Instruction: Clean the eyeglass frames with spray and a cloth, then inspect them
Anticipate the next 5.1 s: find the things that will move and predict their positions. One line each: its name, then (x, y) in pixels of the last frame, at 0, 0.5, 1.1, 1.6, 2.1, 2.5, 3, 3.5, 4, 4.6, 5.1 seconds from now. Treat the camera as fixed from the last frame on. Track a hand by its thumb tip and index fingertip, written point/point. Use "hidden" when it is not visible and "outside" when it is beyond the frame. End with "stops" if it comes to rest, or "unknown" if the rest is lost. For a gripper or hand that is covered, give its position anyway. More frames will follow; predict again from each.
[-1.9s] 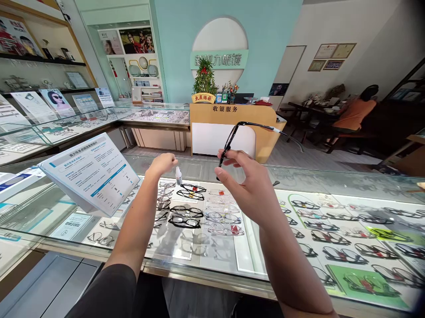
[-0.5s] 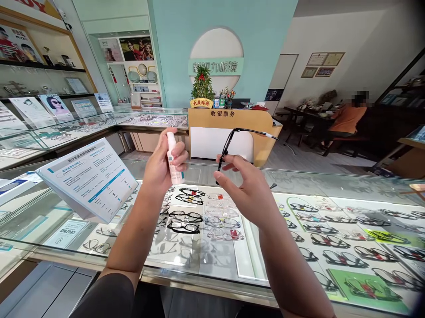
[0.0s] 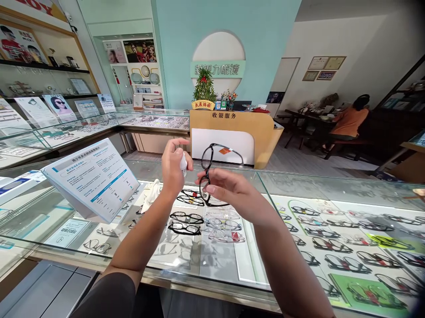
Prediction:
black-framed eyeglasses: (208, 173) (200, 177) (216, 159) (226, 155) (226, 155) (225, 156) (225, 156) (228, 158) (229, 158) (237, 154) (230, 156)
small white spray bottle: (183, 164) (183, 161) (195, 163) (184, 150) (176, 170) (176, 176) stops
cream cleaning cloth: (151, 193) (151, 193) (151, 193) (151, 193) (151, 193) (151, 193) (151, 193) (151, 193) (146, 193) (220, 196) (201, 192)
left hand: (182, 145)/(188, 146) (190, 151)/(192, 148) (204, 161)/(202, 158) (189, 149)/(186, 150) (177, 169)/(177, 169) (174, 174)/(175, 171) (176, 171)/(175, 170) (159, 168)/(159, 171) (155, 179)/(152, 179) (200, 165)/(195, 166) (204, 173)/(194, 176)
right hand: (203, 186)/(197, 181) (198, 189)/(190, 185) (212, 170)/(204, 161) (221, 165)/(213, 157) (222, 166)/(215, 159) (221, 168)/(213, 159) (221, 169)/(214, 161) (223, 169)/(216, 159) (225, 171)/(216, 161) (231, 166)/(222, 156) (226, 168)/(218, 160)

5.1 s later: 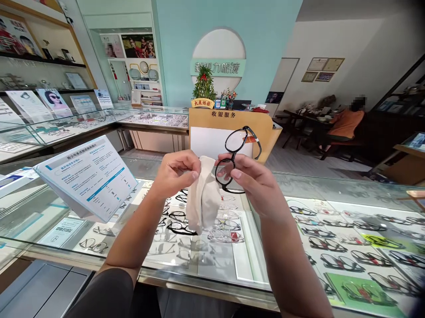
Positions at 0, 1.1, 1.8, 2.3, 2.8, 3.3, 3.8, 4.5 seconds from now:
black-framed eyeglasses: (233, 156) (227, 165) (233, 156) (234, 151) (228, 155) stops
cream cleaning cloth: (203, 194) (195, 182) (205, 174) (211, 180) (212, 186) stops
left hand: (206, 174)/(194, 176) (193, 152)/(186, 165) (205, 147)/(197, 150) (214, 155)/(209, 158) (216, 154)/(215, 161) (212, 155)/(208, 160) (210, 154)/(212, 158) (212, 161)/(210, 164)
right hand: (229, 169)/(220, 160) (224, 182)/(212, 172) (233, 166)/(219, 160) (235, 160)/(221, 153) (226, 165)/(213, 158) (224, 165)/(211, 158) (226, 164)/(212, 156) (228, 163)/(214, 156)

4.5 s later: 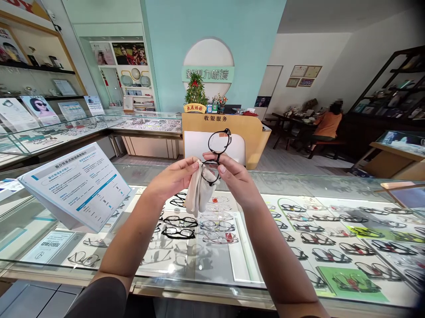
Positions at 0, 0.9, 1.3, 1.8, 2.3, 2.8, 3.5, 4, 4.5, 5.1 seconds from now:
black-framed eyeglasses: (217, 157) (218, 157) (219, 156) (219, 159) (225, 157) (227, 156) (230, 157) (223, 162) (229, 159) (225, 159)
cream cleaning cloth: (199, 188) (203, 184) (207, 185) (209, 181) (213, 175) (217, 181) (218, 175) (213, 176) (218, 186) (216, 187)
left hand: (201, 164)/(200, 167) (213, 166)/(210, 171) (218, 172)/(215, 173) (226, 183)/(216, 174) (233, 166)/(224, 161) (228, 168)/(229, 169) (234, 176)/(227, 174) (228, 170)/(223, 165) (226, 168)/(229, 172) (218, 163)/(224, 168)
right hand: (216, 165)/(203, 159) (216, 164)/(205, 159) (220, 162)/(208, 159) (219, 162)/(207, 163) (235, 154)/(204, 161) (229, 154)/(214, 160) (233, 156)/(214, 158) (224, 162)/(206, 167) (233, 156)/(217, 159) (227, 159)/(208, 164)

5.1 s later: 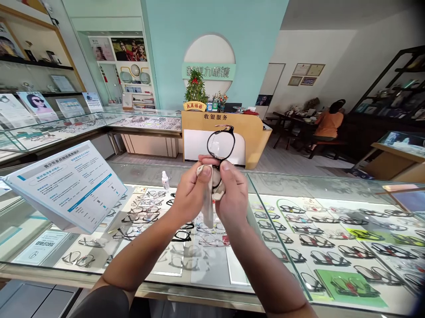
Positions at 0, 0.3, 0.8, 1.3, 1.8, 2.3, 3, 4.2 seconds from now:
black-framed eyeglasses: (220, 162) (220, 158) (200, 171) (203, 167) (201, 169) (199, 169) (204, 170) (210, 164)
cream cleaning cloth: (211, 192) (200, 187) (188, 186) (189, 178) (192, 166) (191, 168) (192, 176) (176, 169)
left hand: (212, 166)/(220, 170) (196, 154)/(206, 163) (186, 147)/(198, 155) (202, 161)/(197, 161) (209, 168)/(201, 158) (201, 158)/(187, 154) (204, 167)/(184, 146) (167, 140)/(172, 136)
right hand: (222, 162)/(202, 167) (224, 156)/(207, 164) (200, 168)/(188, 179) (204, 165)/(194, 177) (201, 170)/(203, 187) (198, 173)/(209, 190) (204, 169)/(195, 185) (214, 160)/(199, 171)

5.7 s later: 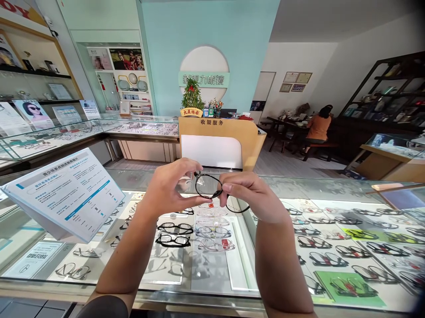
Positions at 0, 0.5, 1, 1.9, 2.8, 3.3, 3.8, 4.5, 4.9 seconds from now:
black-framed eyeglasses: (222, 190) (214, 170) (203, 164) (203, 165) (202, 169) (210, 178) (207, 177) (209, 165) (210, 162)
cream cleaning cloth: (185, 185) (174, 177) (163, 174) (154, 171) (154, 168) (155, 180) (150, 173) (149, 167) (152, 165)
left hand: (211, 201)/(202, 174) (206, 191)/(181, 168) (199, 185)/(163, 168) (181, 176)/(163, 169) (176, 168)/(169, 170) (179, 185)/(170, 187) (173, 177)/(165, 177) (170, 161)/(165, 166) (175, 164)/(168, 161)
right hand: (220, 183)/(221, 209) (251, 163)/(229, 169) (216, 180)/(224, 153) (218, 183)/(224, 155) (218, 189)/(225, 159) (228, 193)/(230, 164) (221, 193)/(225, 167) (221, 185)/(230, 161) (221, 181)/(231, 158)

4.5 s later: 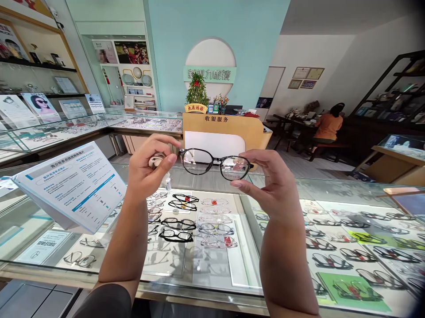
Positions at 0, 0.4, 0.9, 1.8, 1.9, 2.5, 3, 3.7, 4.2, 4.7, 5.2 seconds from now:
black-framed eyeglasses: (216, 162) (218, 159) (217, 159) (214, 147) (214, 148) (212, 147) (209, 148) (212, 145) (213, 146) (215, 147) (217, 148)
cream cleaning cloth: (155, 162) (159, 160) (172, 165) (174, 165) (174, 165) (172, 163) (169, 161) (173, 167) (174, 170) stops
left hand: (177, 156)/(171, 162) (181, 159)/(174, 156) (203, 169)/(185, 147) (204, 159)/(184, 151) (203, 158)/(184, 149) (200, 158)/(187, 146) (195, 159)/(186, 143) (201, 160)/(179, 142) (202, 160)/(181, 141) stops
right hand: (228, 182)/(239, 158) (229, 179)/(240, 155) (230, 179)/(241, 153) (230, 164)/(240, 149) (229, 164)/(239, 150) (231, 165)/(240, 150) (233, 165)/(236, 152) (226, 163)/(234, 138) (228, 162)/(231, 142) stops

